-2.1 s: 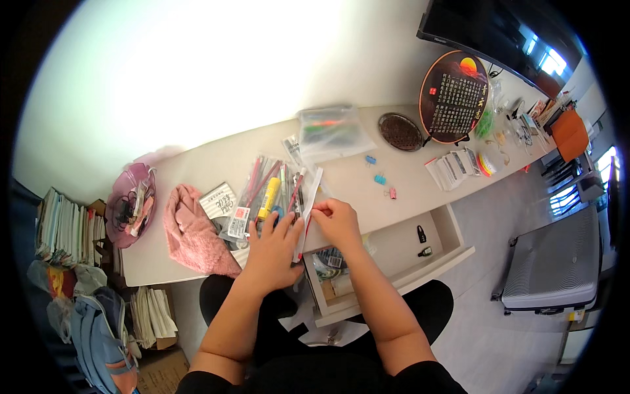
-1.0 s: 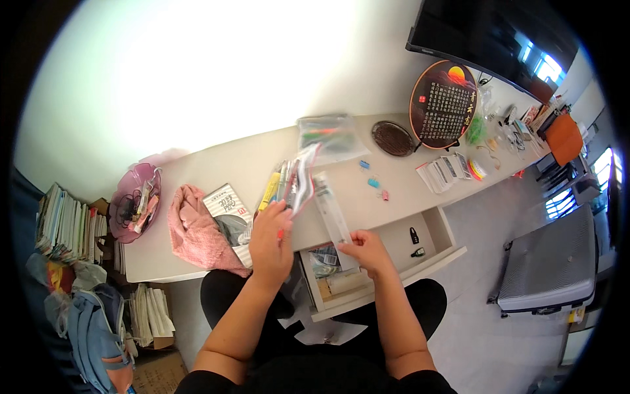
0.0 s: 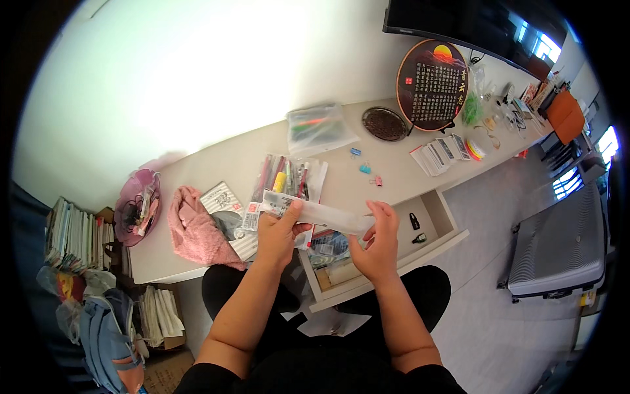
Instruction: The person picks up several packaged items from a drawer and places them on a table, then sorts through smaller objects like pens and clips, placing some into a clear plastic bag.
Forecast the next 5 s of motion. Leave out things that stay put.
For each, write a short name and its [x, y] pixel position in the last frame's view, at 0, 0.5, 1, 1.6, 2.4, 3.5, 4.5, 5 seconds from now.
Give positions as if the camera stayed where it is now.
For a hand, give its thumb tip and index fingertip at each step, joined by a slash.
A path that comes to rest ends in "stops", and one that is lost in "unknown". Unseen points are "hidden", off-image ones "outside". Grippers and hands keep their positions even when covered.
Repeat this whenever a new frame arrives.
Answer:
pen in long frosted white sleeve: [319, 214] [319, 215] [319, 226] [324, 216] [327, 220] [326, 218] [342, 232] [329, 220]
left hand: [298, 202]/[302, 202] [282, 202]/[288, 200] [285, 204]/[296, 203] [277, 203]/[292, 195] [266, 204]/[277, 205] [263, 203]/[276, 203] [318, 224]/[304, 215] [304, 220]/[300, 222]
right hand: [357, 230]/[362, 214] [360, 234]/[357, 230] [346, 255]/[342, 250] [370, 243]/[367, 232] [374, 227]/[368, 221] [367, 232]/[363, 231] [348, 222]/[346, 231] [333, 210]/[335, 218]

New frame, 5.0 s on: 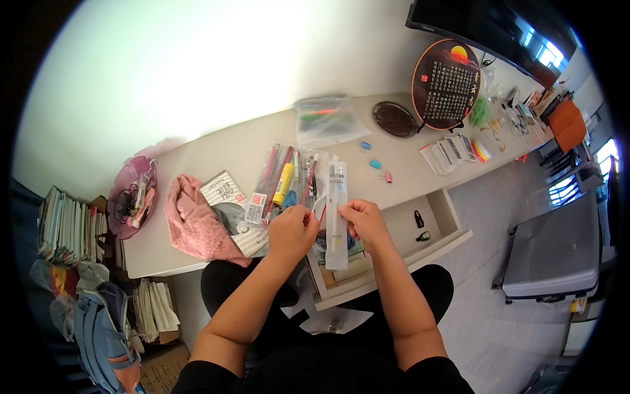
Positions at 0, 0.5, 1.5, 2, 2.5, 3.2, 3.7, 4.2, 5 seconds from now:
clear zip bag of pens with red seal: [290, 186] [289, 185] [279, 188] [279, 188] [281, 191] [317, 177] [287, 219] [289, 220] [310, 208]
pen in long frosted white sleeve: [337, 216] [337, 220] [295, 188] [293, 187] hidden hidden hidden hidden hidden
left hand: [311, 216]/[306, 218] [311, 215]/[307, 217] [311, 217]/[305, 218] [311, 227]/[307, 218] [296, 236]/[300, 226] [257, 232]/[252, 227] [238, 202]/[236, 201] [236, 195]/[236, 188] [270, 180]/[274, 178]
right hand: [341, 206]/[342, 215] [340, 208]/[343, 217] [309, 206]/[299, 199] [318, 183]/[301, 194] [318, 214]/[316, 202] [268, 234]/[266, 226] [326, 196]/[329, 192] [326, 205]/[330, 200] [354, 193]/[358, 190]

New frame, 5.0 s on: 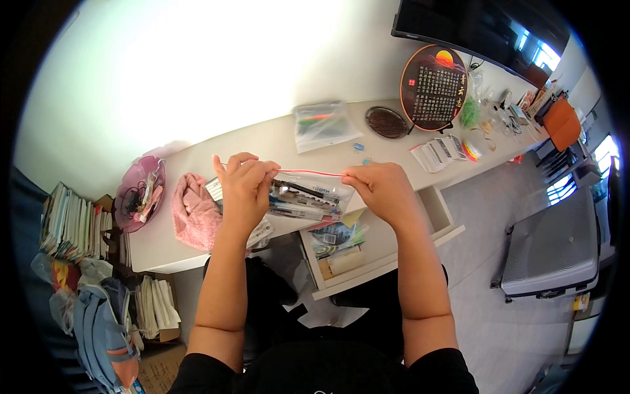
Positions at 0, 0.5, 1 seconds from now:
clear zip bag of pens with red seal: [306, 195] [288, 177] [250, 190]
left hand: [271, 171]/[275, 170] [235, 178]/[213, 161] [213, 190]/[225, 184]
right hand: [345, 182]/[349, 180] [319, 168]/[318, 172] [236, 209]/[236, 207]

